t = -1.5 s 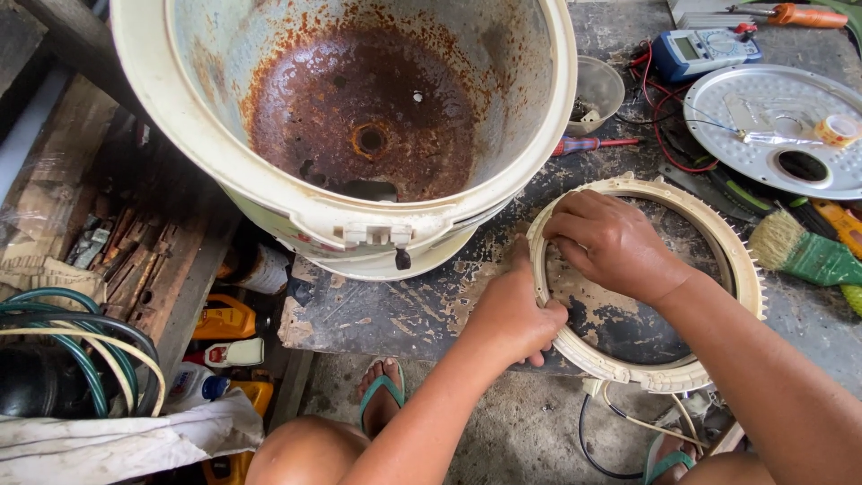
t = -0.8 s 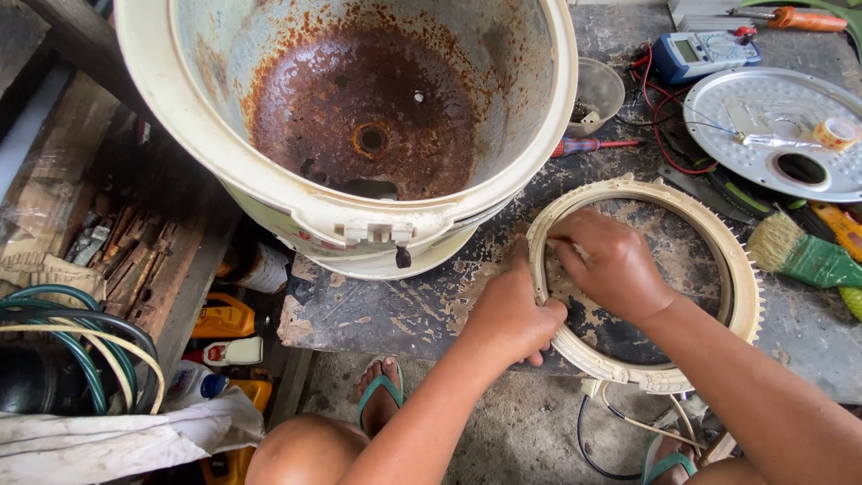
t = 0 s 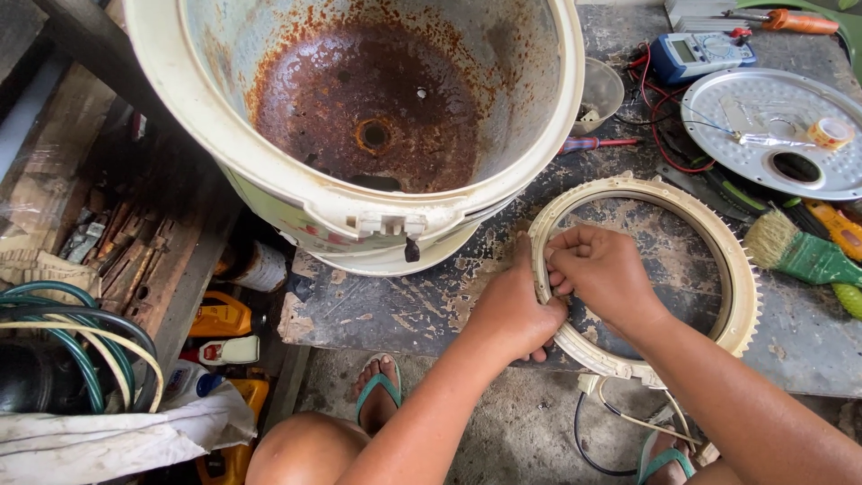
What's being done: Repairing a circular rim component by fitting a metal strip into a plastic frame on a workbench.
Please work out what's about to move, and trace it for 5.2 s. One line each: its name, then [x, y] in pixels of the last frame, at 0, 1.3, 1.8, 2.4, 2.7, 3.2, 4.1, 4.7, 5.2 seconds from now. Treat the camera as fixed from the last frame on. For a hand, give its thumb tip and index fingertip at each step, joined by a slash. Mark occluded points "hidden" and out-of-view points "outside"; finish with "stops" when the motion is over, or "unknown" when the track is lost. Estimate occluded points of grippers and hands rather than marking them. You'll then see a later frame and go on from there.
left hand: [555, 305]/[520, 241] [559, 306]/[529, 251] [547, 284]/[533, 254] [549, 277]/[533, 253] [545, 275]/[533, 254] [539, 273]/[536, 254] [537, 275]/[534, 256] [555, 284]/[539, 256] [555, 286]/[538, 257]
right hand: [553, 259]/[546, 252] [557, 277]/[548, 266] [551, 266]/[549, 257] [550, 260]/[550, 254] [549, 266]/[550, 255] [559, 279]/[553, 244] [555, 273]/[561, 242] [556, 266]/[563, 225] [557, 261]/[543, 246]

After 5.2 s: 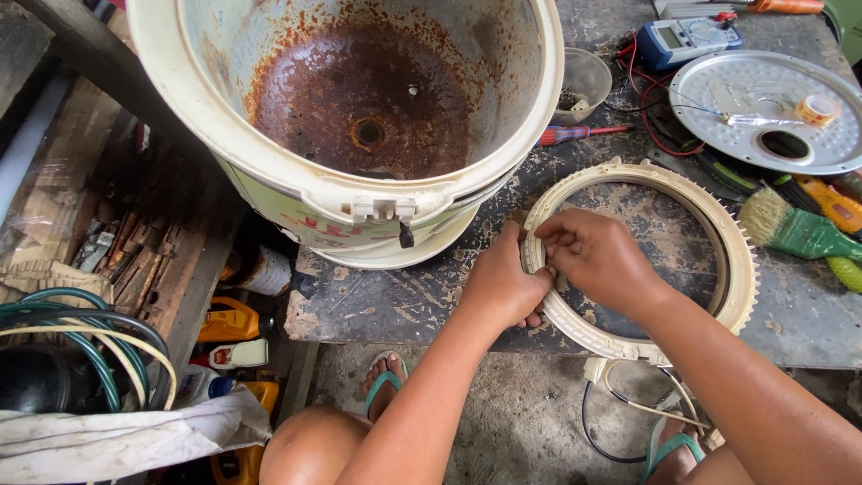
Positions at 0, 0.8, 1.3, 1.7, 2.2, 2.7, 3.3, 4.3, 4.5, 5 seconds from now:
left hand: [549, 270]/[533, 244] [546, 270]/[531, 241] [545, 272]/[530, 243] [547, 272]/[531, 244] [544, 273]/[529, 245] [548, 271]/[532, 245] [538, 246]/[521, 239] [541, 249]/[524, 233] [559, 268]/[573, 262] [548, 309]/[561, 321]
right hand: [552, 248]/[538, 234] [543, 235]/[540, 237] [549, 228]/[542, 231] [551, 227]/[543, 230] [557, 232]/[552, 234] [552, 241]/[546, 240] [557, 266]/[546, 267] [594, 320]/[593, 327] [590, 318]/[585, 324] [628, 337]/[616, 344]

